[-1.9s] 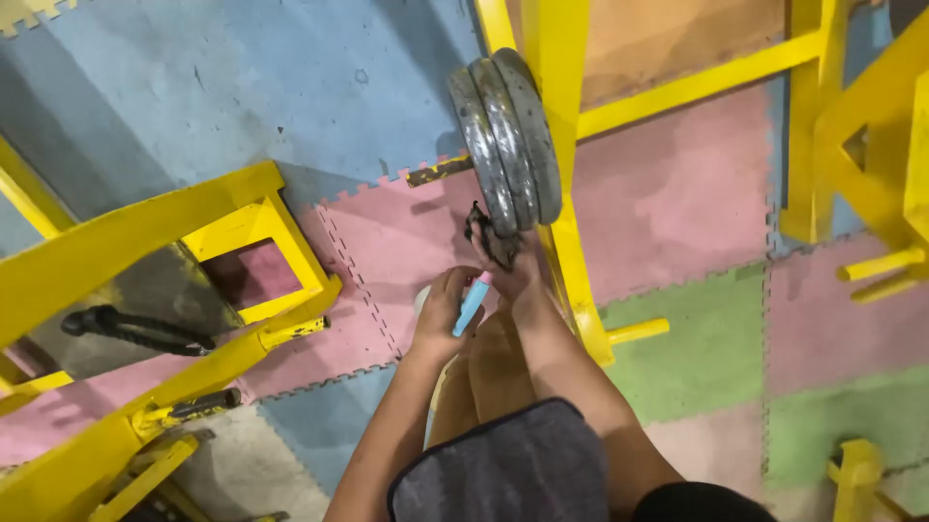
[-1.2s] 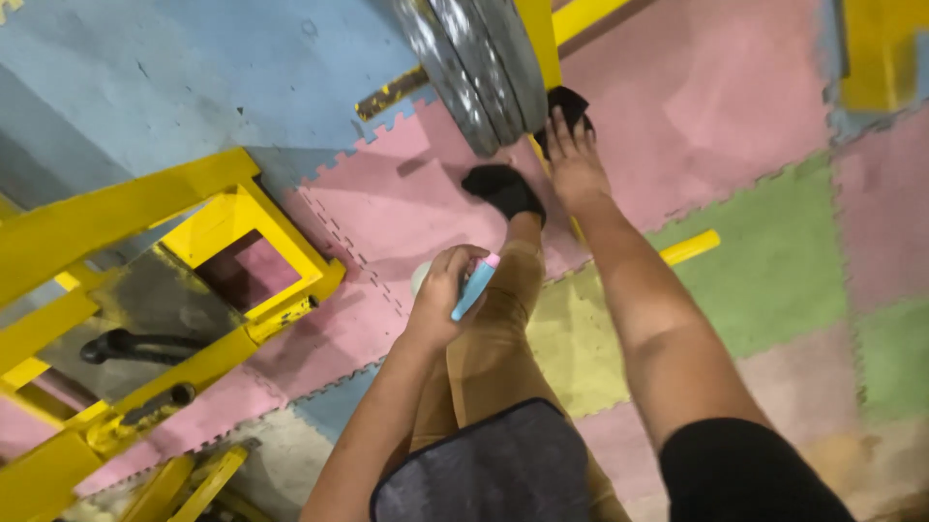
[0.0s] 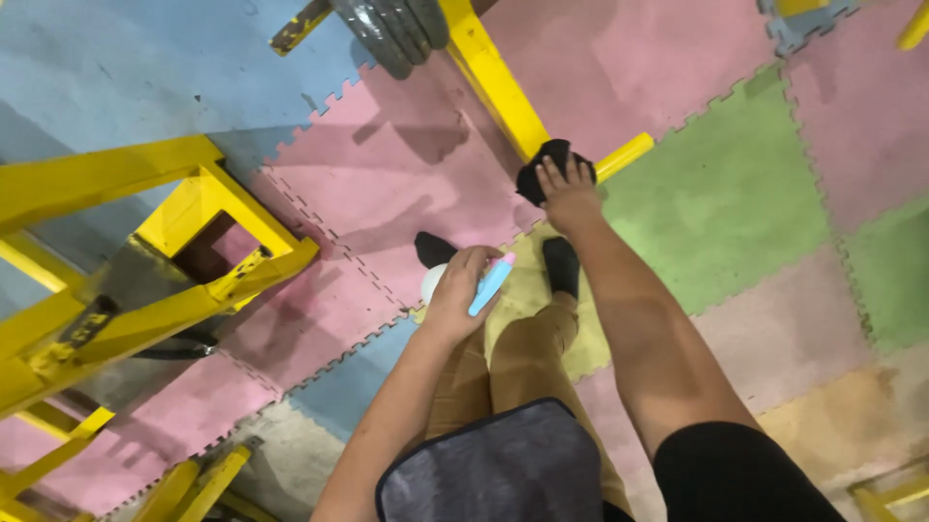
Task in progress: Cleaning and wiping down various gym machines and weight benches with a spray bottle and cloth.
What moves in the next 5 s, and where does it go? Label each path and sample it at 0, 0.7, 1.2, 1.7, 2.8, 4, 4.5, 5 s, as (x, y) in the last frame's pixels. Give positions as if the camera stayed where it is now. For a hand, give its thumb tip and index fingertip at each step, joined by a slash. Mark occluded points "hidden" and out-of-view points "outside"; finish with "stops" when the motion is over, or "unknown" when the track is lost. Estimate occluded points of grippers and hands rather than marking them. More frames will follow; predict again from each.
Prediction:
spray bottle with blue and pink nozzle: (483, 287) (591, 310) (573, 304) (584, 309) (648, 356) outside outside outside
dark cleaning cloth: (552, 170) (680, 207) (581, 174) (660, 158) (694, 326) outside outside outside
left hand: (496, 289)/(497, 254) (602, 315)/(599, 283) (584, 303)/(579, 275) (595, 312)/(592, 283) (646, 372)/(657, 341) outside outside outside
right hand: (550, 200)/(540, 164) (670, 227)/(679, 203) (601, 184)/(584, 163) (652, 187)/(655, 173) (724, 352)/(678, 317) outside outside outside

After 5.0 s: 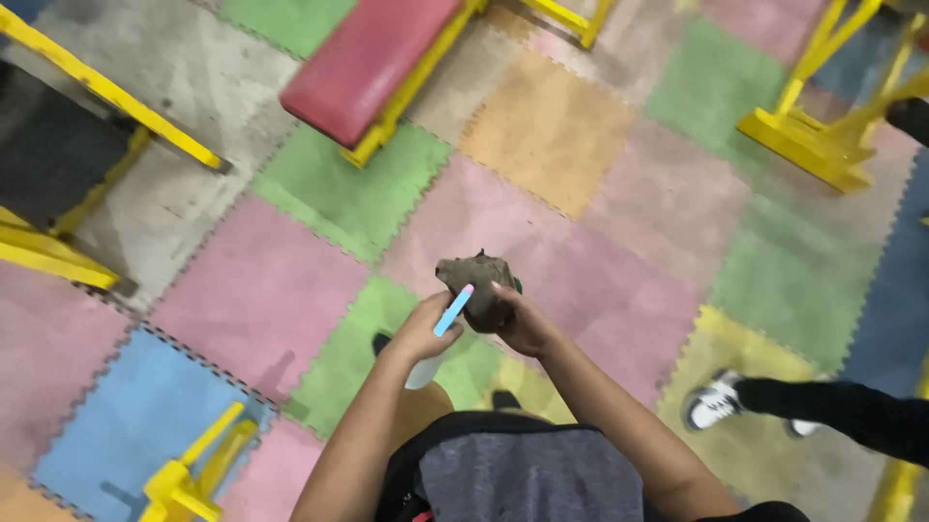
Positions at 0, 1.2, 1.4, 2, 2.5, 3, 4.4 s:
spray bottle with blue and pink nozzle: (449, 316) (309, 183) (310, 150) (324, 97) (326, 72) (306, 85) (219, 120)
dark cleaning cloth: (480, 286) (361, 159) (366, 134) (355, 82) (396, 40) (348, 57) (234, 86)
left hand: (458, 326)/(455, 306) (317, 192)/(319, 155) (318, 157)/(318, 128) (330, 101)/(329, 85) (333, 77)/(334, 61) (311, 88)/(316, 74) (218, 125)/(221, 124)
right hand: (497, 284)/(477, 277) (359, 165)/(353, 185) (363, 138)/(375, 138) (338, 101)/(337, 79) (380, 47)/(387, 48) (343, 72)/(332, 57) (256, 72)/(232, 66)

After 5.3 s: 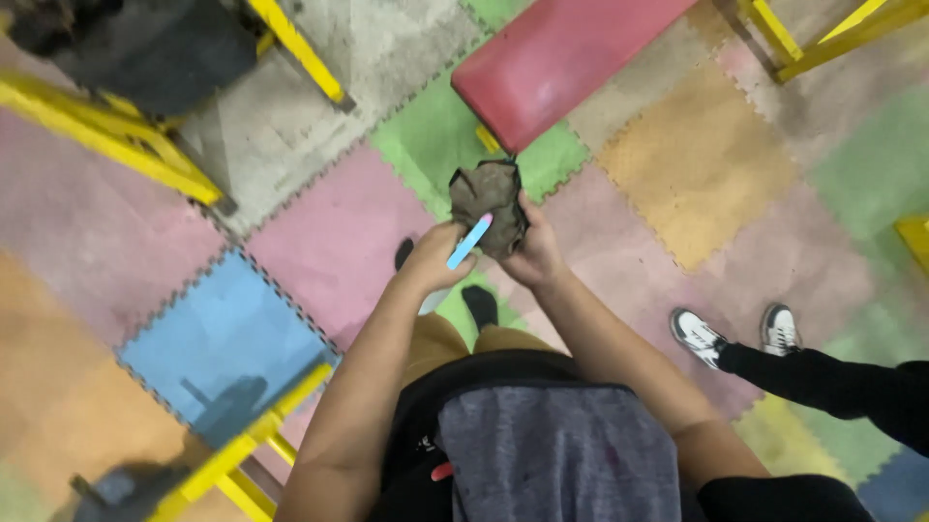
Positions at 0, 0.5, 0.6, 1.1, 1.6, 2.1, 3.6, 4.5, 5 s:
spray bottle with blue and pink nozzle: (466, 245) (436, 317) (413, 336) (372, 407) (393, 439) (359, 477) (243, 478) (256, 467) (254, 464)
dark cleaning cloth: (489, 204) (434, 275) (405, 293) (334, 386) (345, 438) (307, 481) (238, 460) (264, 444) (264, 478)
left hand: (472, 257)/(463, 245) (444, 327)/(431, 307) (422, 344)/(405, 320) (383, 408)/(359, 399) (406, 432)/(385, 439) (372, 468)/(342, 472) (240, 473)/(236, 489) (251, 464)/(253, 479) (248, 461)/(250, 479)
right hand: (523, 189)/(485, 178) (457, 266)/(423, 258) (430, 288)/(397, 281) (348, 360)/(327, 378) (345, 417)/(344, 433) (295, 468)/(298, 485) (245, 449)/(246, 459) (285, 447)/(286, 431) (244, 486)/(253, 477)

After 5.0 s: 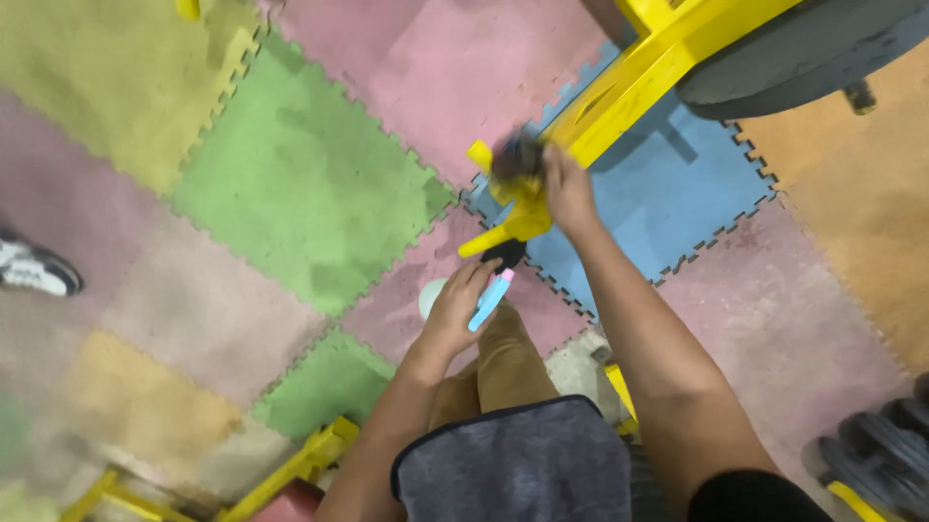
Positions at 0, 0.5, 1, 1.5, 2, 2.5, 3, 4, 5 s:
spray bottle with blue and pink nozzle: (483, 300) (457, 355) (462, 437) (511, 502) (855, 451) outside outside hidden hidden
dark cleaning cloth: (518, 161) (509, 194) (495, 396) outside outside outside outside hidden hidden
left hand: (493, 303)/(496, 260) (465, 355)/(467, 318) (463, 442)/(461, 421) (520, 514)/(506, 491) (860, 476)/(874, 415) outside outside unknown
right hand: (546, 156)/(538, 153) (503, 224)/(502, 216) (535, 391)/(496, 378) outside/(550, 494) outside outside outside unknown

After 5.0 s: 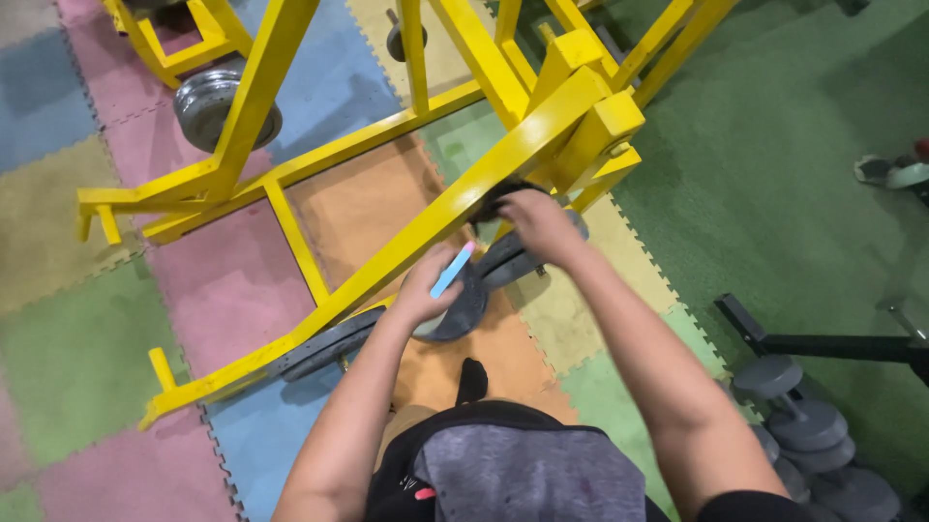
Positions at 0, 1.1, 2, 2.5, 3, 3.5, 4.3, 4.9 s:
spray bottle with blue and pink nozzle: (450, 273) (497, 218) (493, 217) (496, 214) (463, 267) (388, 332) (273, 374) (251, 379)
dark cleaning cloth: (508, 199) (626, 107) (541, 43) (607, 89) (551, 134) (456, 203) (337, 297) (327, 309)
left hand: (460, 286)/(461, 265) (498, 230)/(500, 213) (493, 230)/(493, 214) (494, 231)/(495, 215) (471, 273)/(469, 248) (397, 334)/(385, 312) (282, 371)/(271, 350) (261, 377)/(252, 355)
right hand: (506, 218)/(495, 204) (590, 119)/(617, 95) (544, 58)/(564, 13) (597, 115)/(619, 77) (527, 173)/(537, 130) (442, 240)/(433, 201) (345, 312)/(322, 314) (316, 320)/(320, 311)

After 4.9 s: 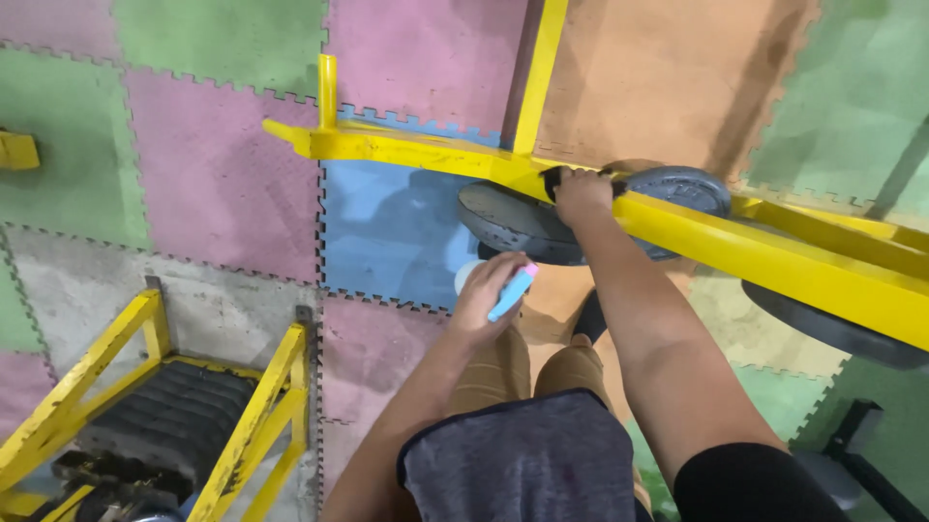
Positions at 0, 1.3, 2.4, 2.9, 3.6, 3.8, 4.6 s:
spray bottle with blue and pink nozzle: (507, 291) (872, 474) outside outside outside outside outside
dark cleaning cloth: (578, 181) outside outside outside outside outside outside
left hand: (519, 297)/(524, 259) (878, 483)/(910, 447) outside outside outside outside outside
right hand: (557, 188)/(562, 170) outside outside outside outside outside outside

